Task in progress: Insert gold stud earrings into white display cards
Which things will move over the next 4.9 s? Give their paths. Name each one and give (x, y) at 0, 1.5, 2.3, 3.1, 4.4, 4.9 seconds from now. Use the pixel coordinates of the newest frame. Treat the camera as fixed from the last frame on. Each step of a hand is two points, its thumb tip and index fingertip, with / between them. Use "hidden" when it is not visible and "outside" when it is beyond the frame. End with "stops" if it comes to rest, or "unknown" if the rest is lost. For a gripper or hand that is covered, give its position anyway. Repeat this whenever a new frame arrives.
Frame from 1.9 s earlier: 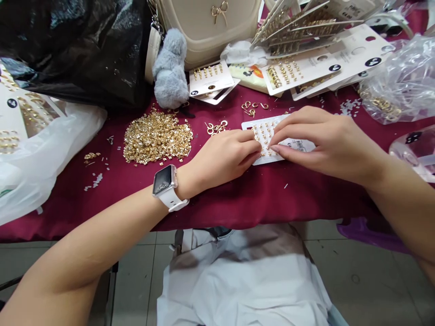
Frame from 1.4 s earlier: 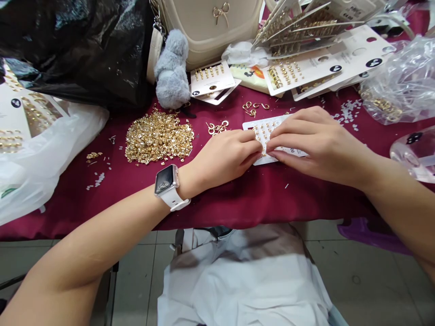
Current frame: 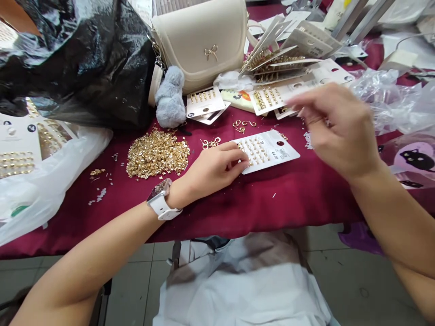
white earring display card: (266, 150) (328, 54) stops
white earring display card: (205, 101) (203, 98) (259, 125) (214, 116) (228, 157) (227, 151)
left hand: (246, 162)/(245, 163) (215, 129)/(210, 108) (242, 171)/(273, 167) (189, 88)/(181, 111) (219, 136)/(220, 128) (214, 138)/(215, 126)
right hand: (304, 111)/(281, 109) (280, 116)/(271, 110) (276, 128)/(260, 115) (261, 136)/(252, 138) (255, 131)/(251, 137) (247, 153)/(246, 153)

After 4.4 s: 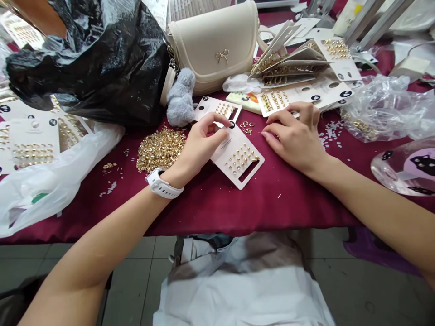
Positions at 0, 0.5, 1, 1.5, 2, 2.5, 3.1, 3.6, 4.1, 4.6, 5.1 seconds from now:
white earring display card: (236, 156) (234, 150) (235, 150) (234, 150) (233, 150) (233, 149) (238, 147) (239, 144) (222, 124) (219, 126) (226, 136)
left hand: (227, 135)/(229, 128) (222, 137)/(223, 126) (223, 138)/(225, 123) (223, 137)/(226, 123) (225, 138)/(226, 124) (225, 133)/(225, 118) (225, 129)/(226, 113) (220, 128)/(221, 113) (209, 106)/(199, 98) (216, 106)/(200, 100) (216, 122)/(210, 109)
right hand: (263, 132)/(258, 138) (254, 153)/(253, 153) (252, 152)/(252, 152) (254, 151)/(253, 153) (255, 149)/(249, 155) (244, 155)/(254, 154) (247, 156)/(257, 153) (267, 138)/(262, 137) (261, 132)/(255, 120) (254, 137)/(252, 139) (259, 145)/(260, 148)

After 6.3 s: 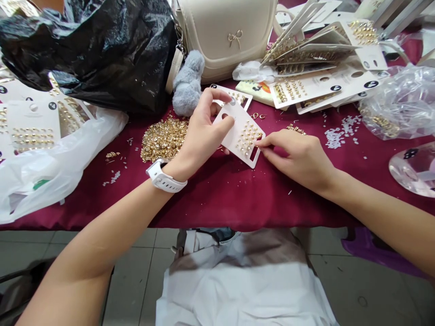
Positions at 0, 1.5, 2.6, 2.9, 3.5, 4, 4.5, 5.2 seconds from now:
white earring display card: (240, 134) (255, 111) (252, 138) (251, 138) (248, 125) (249, 124) (254, 129) (287, 159)
left hand: (233, 120)/(229, 103) (213, 90)/(220, 93) (252, 140)/(253, 139) (252, 140)/(250, 138) (254, 144)/(264, 133) (254, 145)/(265, 130) (252, 143)/(262, 135) (287, 167)/(284, 173)
right hand: (262, 149)/(255, 151) (274, 132)/(262, 129) (262, 140)/(259, 143) (261, 139)/(255, 143) (263, 141)/(259, 136) (264, 141)/(258, 134) (273, 134)/(265, 142) (292, 124)/(281, 123)

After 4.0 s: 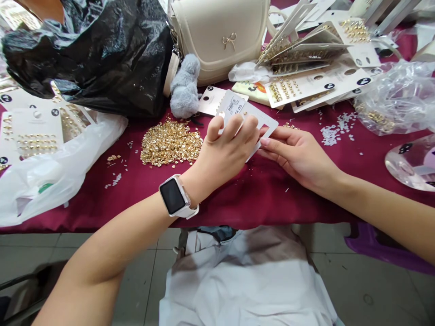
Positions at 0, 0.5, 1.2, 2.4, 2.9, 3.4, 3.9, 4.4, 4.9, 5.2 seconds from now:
white earring display card: (245, 124) (250, 128) (283, 157) (292, 165) (291, 165) (292, 166) (296, 165) stops
left hand: (250, 145)/(261, 130) (248, 143)/(258, 135) (282, 165)/(281, 171) (268, 161)/(258, 162) (269, 159)/(264, 157) (268, 155)/(260, 157) (271, 157)/(262, 158) (271, 159)/(262, 161) stops
right hand: (259, 140)/(254, 133) (268, 133)/(260, 141) (287, 122)/(276, 122) (319, 100)/(307, 103) (306, 126)/(299, 126) (301, 127)/(293, 130) (292, 131)/(287, 134) (281, 155)/(279, 157) (277, 157)/(277, 159) (277, 155)/(275, 160)

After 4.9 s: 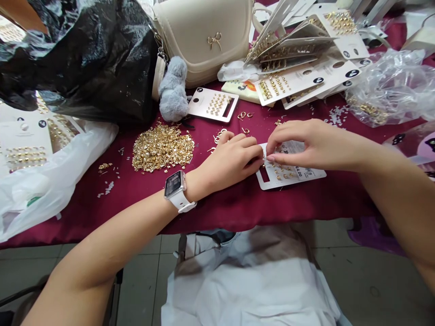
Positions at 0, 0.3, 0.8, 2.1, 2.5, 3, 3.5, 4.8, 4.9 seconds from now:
left hand: (263, 158)/(255, 162) (263, 158)/(255, 163) (260, 160)/(254, 167) (260, 165)/(253, 172) stops
right hand: (269, 156)/(270, 158) (269, 155)/(268, 159) (267, 156)/(263, 162) (264, 162)/(266, 166) stops

